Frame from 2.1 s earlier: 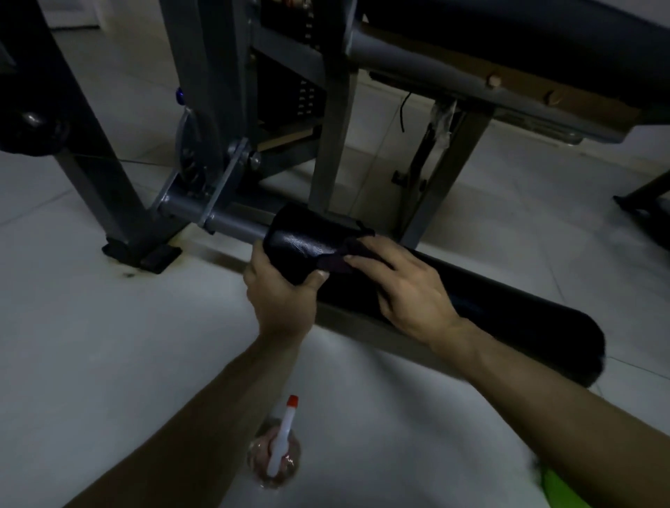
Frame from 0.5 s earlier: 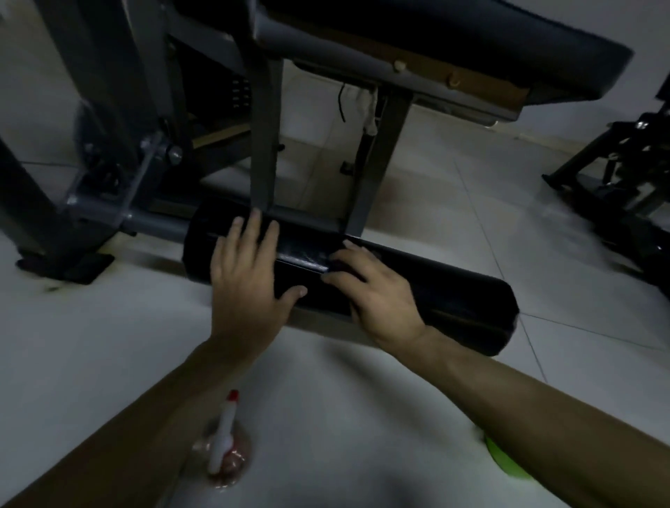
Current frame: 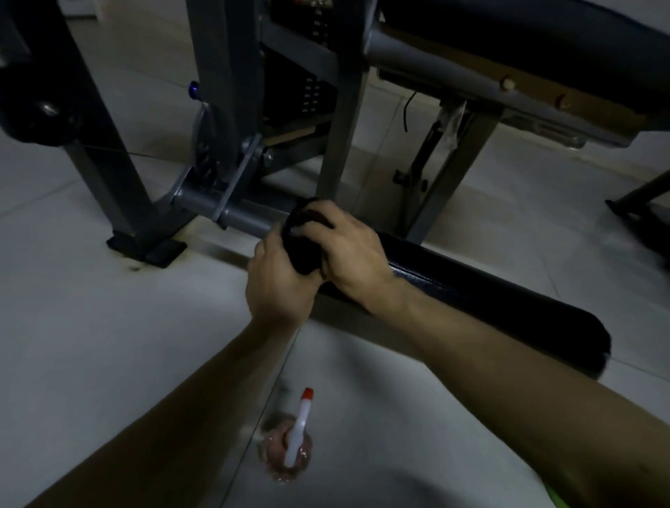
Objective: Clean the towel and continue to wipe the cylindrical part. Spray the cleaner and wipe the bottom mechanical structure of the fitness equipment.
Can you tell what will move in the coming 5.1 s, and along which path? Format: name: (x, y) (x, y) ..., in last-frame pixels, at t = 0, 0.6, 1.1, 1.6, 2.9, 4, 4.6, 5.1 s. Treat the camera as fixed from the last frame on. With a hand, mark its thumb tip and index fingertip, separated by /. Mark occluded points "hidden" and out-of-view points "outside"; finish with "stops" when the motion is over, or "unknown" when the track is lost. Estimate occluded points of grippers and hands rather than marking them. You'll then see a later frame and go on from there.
dark purple cleaning towel: (306, 233) (564, 341) (652, 371) (614, 316) (413, 355) outside hidden hidden
pink spray bottle with white and red trigger: (288, 442) (288, 442) (288, 442) (288, 442) (288, 442) (258, 387) hidden hidden
left hand: (327, 265)/(288, 227) (476, 370)/(510, 314) (535, 401)/(575, 340) (550, 384)/(583, 315) (403, 321)/(425, 332) (103, 457)/(77, 465) unknown
right hand: (314, 253)/(301, 231) (600, 371)/(562, 344) (665, 375)/(668, 359) (618, 323)/(601, 302) (432, 328)/(405, 318) (267, 327)/(245, 327) unknown

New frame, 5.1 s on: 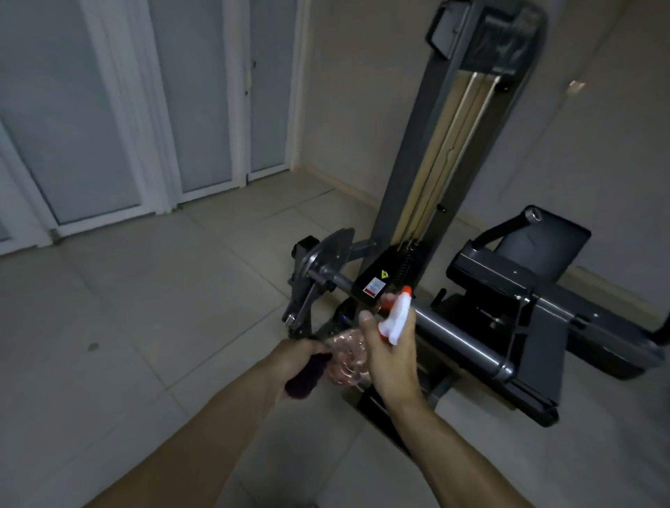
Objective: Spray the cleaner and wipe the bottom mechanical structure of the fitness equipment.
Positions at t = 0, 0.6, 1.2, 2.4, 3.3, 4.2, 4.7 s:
dark purple cleaning towel: (307, 377) (301, 272) (300, 241) (349, 237) (335, 281) stops
pink spray bottle with white and red trigger: (361, 348) (319, 327) (317, 281) (395, 250) stops
left hand: (328, 351)/(325, 361) (314, 259)/(311, 265) (318, 228)/(313, 241) (357, 232)/(356, 240) (325, 281)/(325, 276) stops
right hand: (361, 316)/(387, 293) (325, 286)/(324, 292) (329, 255)/(339, 251) (355, 230)/(368, 230) (334, 278)/(335, 282) (340, 289)/(330, 288) (336, 283)/(339, 286)

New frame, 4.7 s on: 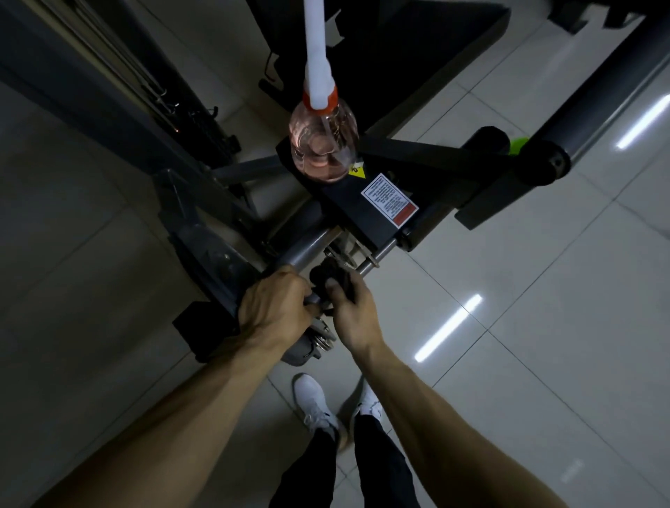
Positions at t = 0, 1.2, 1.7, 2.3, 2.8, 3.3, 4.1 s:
dark purple cleaning towel: (331, 281) (321, 288) (336, 292) (340, 323) (336, 327) (341, 268) (354, 251)
left hand: (322, 300)/(309, 292) (323, 303)/(307, 295) (321, 296)/(302, 288) (307, 301)/(295, 293) (292, 301)/(303, 289) (286, 295)/(300, 290) (372, 245)/(344, 227)
right hand: (331, 280)/(328, 272) (322, 294)/(321, 283) (339, 272)/(323, 295) (339, 328)/(345, 321) (335, 339)/(333, 312) (337, 276)/(332, 256) (398, 241)/(364, 250)

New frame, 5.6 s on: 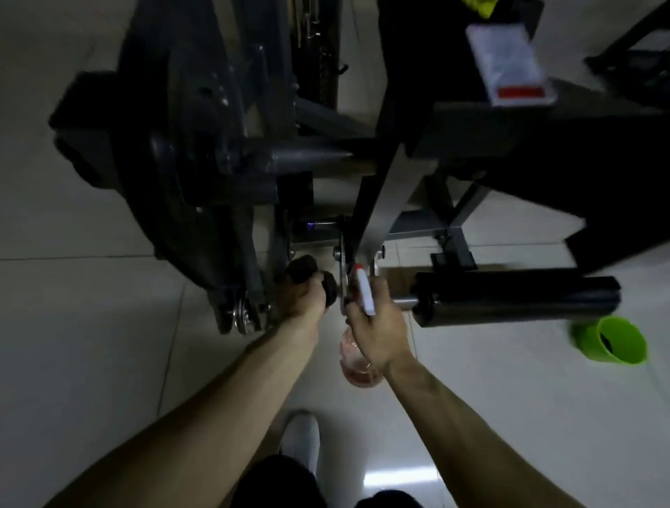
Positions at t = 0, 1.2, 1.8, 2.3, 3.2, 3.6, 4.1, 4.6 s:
dark purple cleaning towel: (312, 278) (302, 219) (311, 227) hidden hidden (318, 241) (319, 248) (317, 258)
pink spray bottle with white and red trigger: (361, 340) (370, 286) (369, 295) (371, 297) (373, 299) (373, 299) (377, 302) (381, 302)
left hand: (317, 273)/(305, 275) (299, 217)/(302, 217) (318, 233)/(315, 220) (312, 249)/(309, 242) (316, 232)/(310, 215) (319, 235)/(321, 230) (310, 244)/(315, 241) (304, 254)/(304, 256)
right hand: (347, 299)/(356, 282) (353, 269)/(350, 257) (353, 269)/(351, 262) (354, 270)/(352, 264) (356, 270)/(351, 257) (354, 270)/(349, 259) (358, 271)/(352, 262) (358, 271)/(357, 266)

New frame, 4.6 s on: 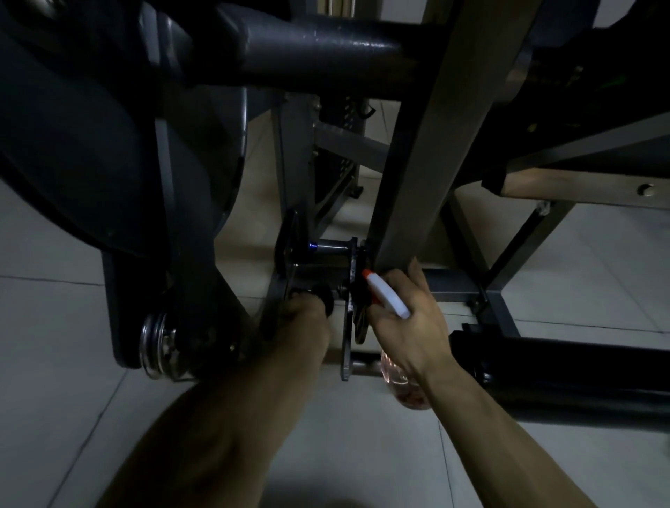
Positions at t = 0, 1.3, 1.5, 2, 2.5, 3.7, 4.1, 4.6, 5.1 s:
dark purple cleaning towel: (316, 299) (311, 171) hidden hidden outside outside outside outside outside
pink spray bottle with white and red trigger: (402, 361) (550, 484) hidden hidden outside outside outside (172, 17) (175, 19)
left hand: (300, 291)/(301, 295) (346, 112)/(345, 106) unknown
right hand: (370, 304)/(369, 294) (448, 131)/(441, 55) unknown

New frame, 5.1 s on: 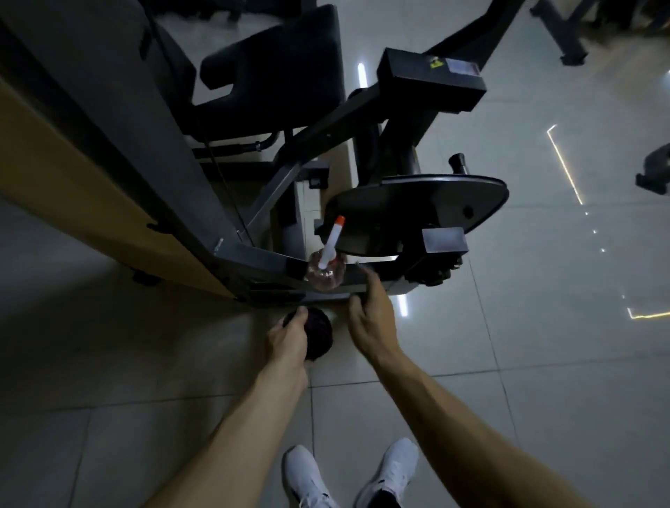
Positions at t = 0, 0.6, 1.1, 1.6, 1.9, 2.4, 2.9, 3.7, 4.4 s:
dark purple cleaning towel: (313, 332) (493, 275) (462, 281) (457, 280) (449, 286) (416, 300) (401, 303) (471, 277) (456, 280)
left hand: (307, 306)/(299, 312) (455, 260)/(413, 254) (460, 260)/(427, 257) (446, 263)/(425, 254) (448, 263)/(427, 255) (453, 260)/(427, 256) (453, 261)/(430, 256) (446, 261)/(430, 256) (415, 282)/(426, 264)
right hand: (347, 293)/(355, 262) (493, 265)/(498, 261) (465, 270)/(462, 265) (461, 268)/(456, 266) (455, 274)/(454, 273) (421, 281)/(425, 278) (409, 278)/(397, 278) (469, 263)/(468, 258) (442, 275)/(450, 261)

